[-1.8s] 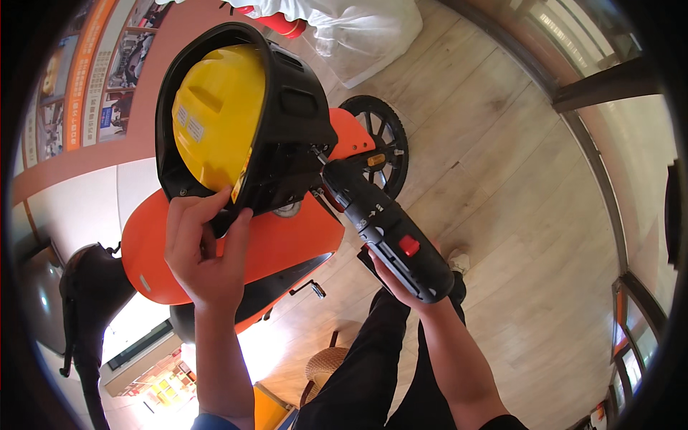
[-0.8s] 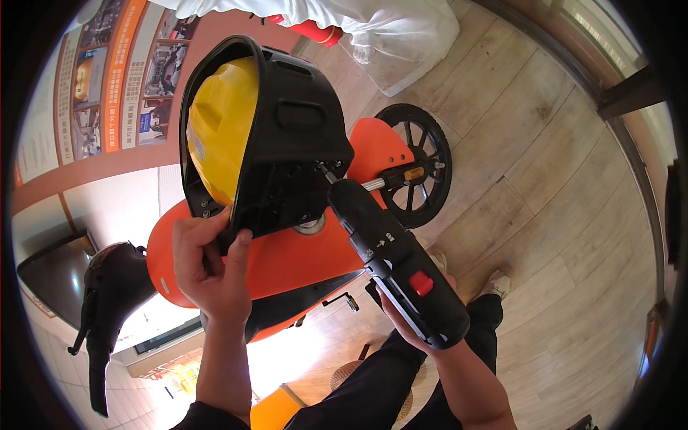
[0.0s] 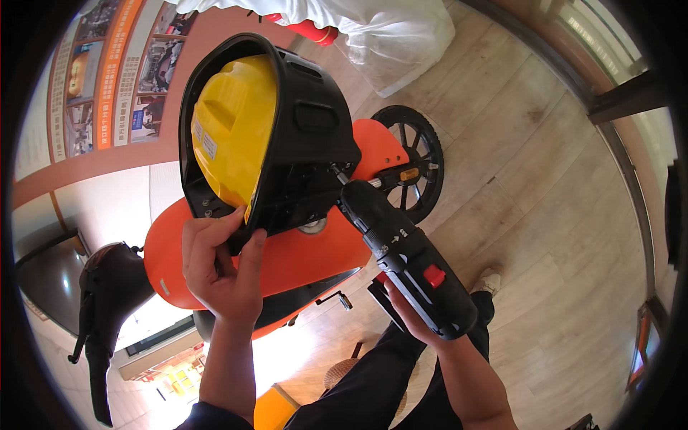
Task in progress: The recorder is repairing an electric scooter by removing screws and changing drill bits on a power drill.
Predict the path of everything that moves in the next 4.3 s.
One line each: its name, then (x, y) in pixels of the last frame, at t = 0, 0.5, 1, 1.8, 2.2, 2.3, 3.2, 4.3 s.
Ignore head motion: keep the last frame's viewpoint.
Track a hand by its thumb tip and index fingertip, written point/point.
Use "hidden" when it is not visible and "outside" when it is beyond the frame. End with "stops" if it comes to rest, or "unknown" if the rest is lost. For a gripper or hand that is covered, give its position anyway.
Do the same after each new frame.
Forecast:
black cordless power drill: (406, 258) (412, 257) (412, 256) (410, 259) (413, 261) (416, 257) outside hidden
short silver screwdriver bit: (339, 173) (344, 173) (345, 172) (344, 176) (344, 179) (345, 177) (466, 369) hidden
left hand: (256, 235)/(238, 217) (261, 232)/(242, 215) (255, 232)/(242, 214) (256, 233)/(241, 217) (249, 237)/(240, 219) (251, 236)/(241, 218) outside/(185, 384) unknown
right hand: (387, 287)/(386, 272) (390, 285)/(392, 279) (389, 289)/(389, 272) (400, 276)/(401, 266) (377, 300)/(378, 284) (379, 295)/(382, 277) outside unknown

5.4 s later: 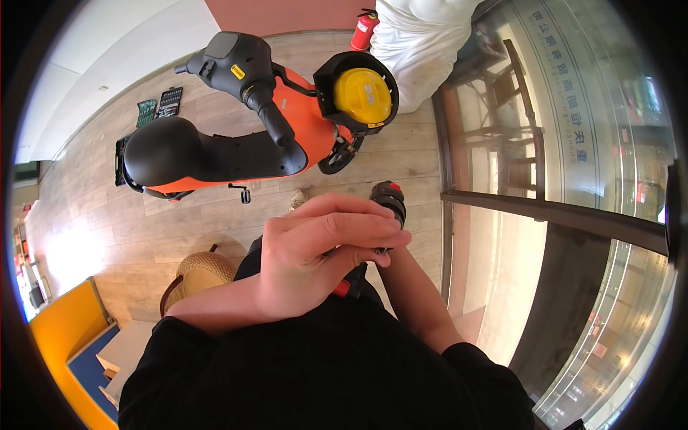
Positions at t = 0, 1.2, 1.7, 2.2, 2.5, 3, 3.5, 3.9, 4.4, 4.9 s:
black cordless power drill: (387, 204) (204, 203) (114, 194) (93, 202) (95, 186) (115, 169) (126, 153) (125, 154) (126, 150) (127, 148)
short silver screwdriver bit: hidden hidden (105, 193) (92, 194) (94, 170) (119, 150) (133, 137) (133, 140) (134, 137) (136, 135)
left hand: (379, 248)/(391, 229) (187, 275)/(186, 277) (143, 292)/(142, 295) (111, 279)/(110, 279) (97, 270)/(99, 273) (67, 261)/(67, 267) (118, 175)/(121, 172) (140, 179)/(142, 177) (146, 166)/(146, 165) (152, 158)/(151, 157)
right hand: (379, 237)/(350, 242) (206, 236)/(196, 217) (113, 210)/(116, 202) (90, 213)/(96, 208) (91, 196)/(96, 190) (109, 175)/(115, 170) (121, 159)/(127, 155) (121, 161)/(127, 157) (121, 158)/(128, 154) (123, 155)/(130, 151)

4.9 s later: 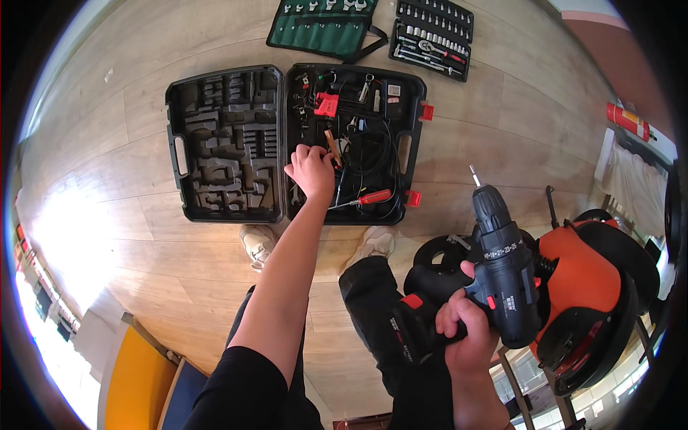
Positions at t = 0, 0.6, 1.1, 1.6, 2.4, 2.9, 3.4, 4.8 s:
black cordless power drill: (501, 277) (486, 274) (432, 289) outside outside outside outside outside
short silver screwdriver bit: (474, 176) (454, 170) (373, 207) (290, 364) outside outside outside hidden
left hand: (329, 155)/(322, 151) (321, 154)/(319, 151) (302, 229)/(318, 197) outside/(356, 356) outside outside outside unknown
right hand: (464, 300)/(467, 262) (448, 298)/(453, 261) (423, 323)/(392, 291) outside/(354, 424) outside outside outside unknown

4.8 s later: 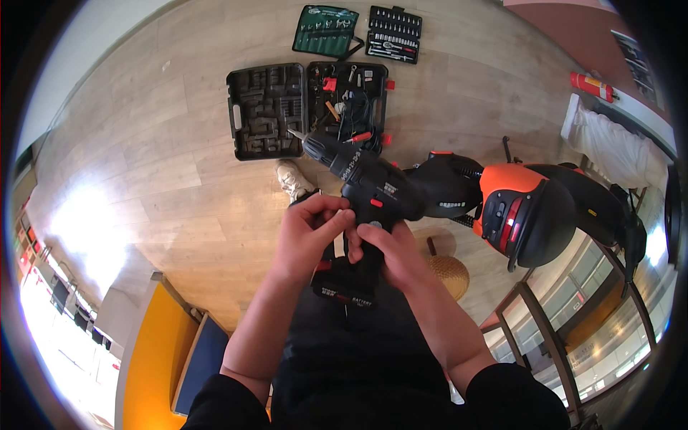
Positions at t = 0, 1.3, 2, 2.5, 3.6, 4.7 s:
black cordless power drill: (371, 193) (376, 211) (357, 231) (371, 260) (333, 264) (327, 273)
short silver screwdriver bit: (296, 134) (299, 169) (331, 166) (383, 168) (385, 192) hidden
left hand: (352, 215)/(353, 210) (319, 205)/(339, 144) (354, 210)/(365, 190) (374, 208)/(361, 190) (371, 232)/(372, 203) (372, 241)/(367, 222)
right hand: (360, 227)/(351, 215) (377, 256)/(364, 236) (368, 265)/(350, 264) (361, 192)/(373, 180) (371, 225)/(368, 160) (364, 224)/(361, 190)

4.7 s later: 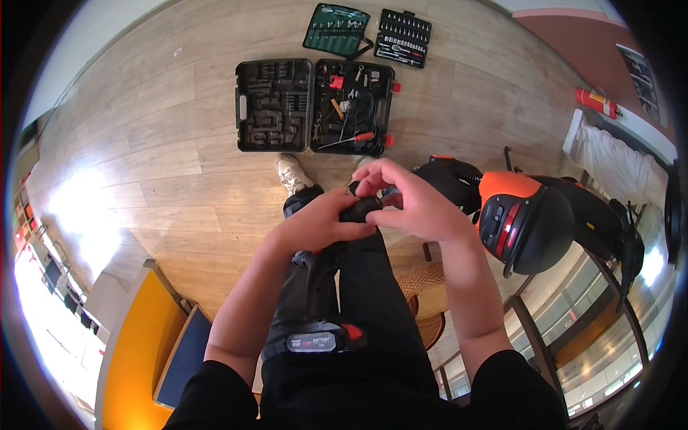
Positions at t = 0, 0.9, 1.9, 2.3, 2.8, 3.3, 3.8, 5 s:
black cordless power drill: (320, 260) (320, 268) (320, 269) (323, 269) (311, 304) (313, 304) (323, 292) (322, 293)
short silver screwdriver bit: hidden hidden (376, 206) (393, 195) (351, 224) hidden hidden hidden
long metal driver bit: hidden hidden hidden hidden (357, 256) (378, 223) (383, 226) (366, 275)
left hand: (368, 231)/(365, 213) (368, 234)/(366, 211) (366, 239)/(358, 223) (368, 243)/(361, 225) (307, 294)/(339, 280) (320, 299)/(349, 284) (351, 293)/(360, 267) (353, 280)/(359, 255)
right hand: (361, 210)/(361, 178) (367, 230)/(358, 206) (377, 205)/(375, 193) (399, 180)/(396, 174) (367, 227)/(357, 203) (388, 202)/(377, 201) (396, 209)/(385, 203) (374, 275)/(371, 268)

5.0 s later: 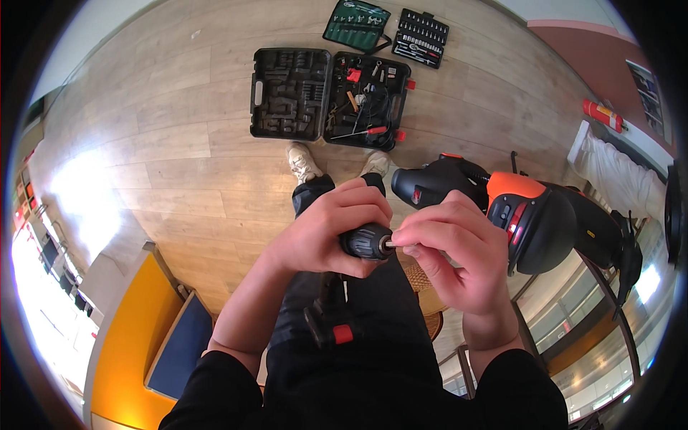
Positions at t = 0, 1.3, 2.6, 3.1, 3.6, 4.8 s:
black cordless power drill: (342, 269) (344, 259) (337, 257) (333, 199) (313, 152) (312, 130)
long metal driver bit: (396, 244) (399, 233) (375, 230) (358, 166) (318, 118) hidden
left hand: (373, 257)/(382, 231) (371, 246)/(379, 220) (366, 249)/(374, 228) (358, 189)/(363, 173) (325, 142)/(327, 129) (318, 110)/(315, 101)
right hand: (402, 245)/(402, 236) (403, 240)/(406, 223) (391, 237)/(381, 221) (361, 158)/(358, 158) (316, 123)/(313, 119) (315, 103)/(313, 104)

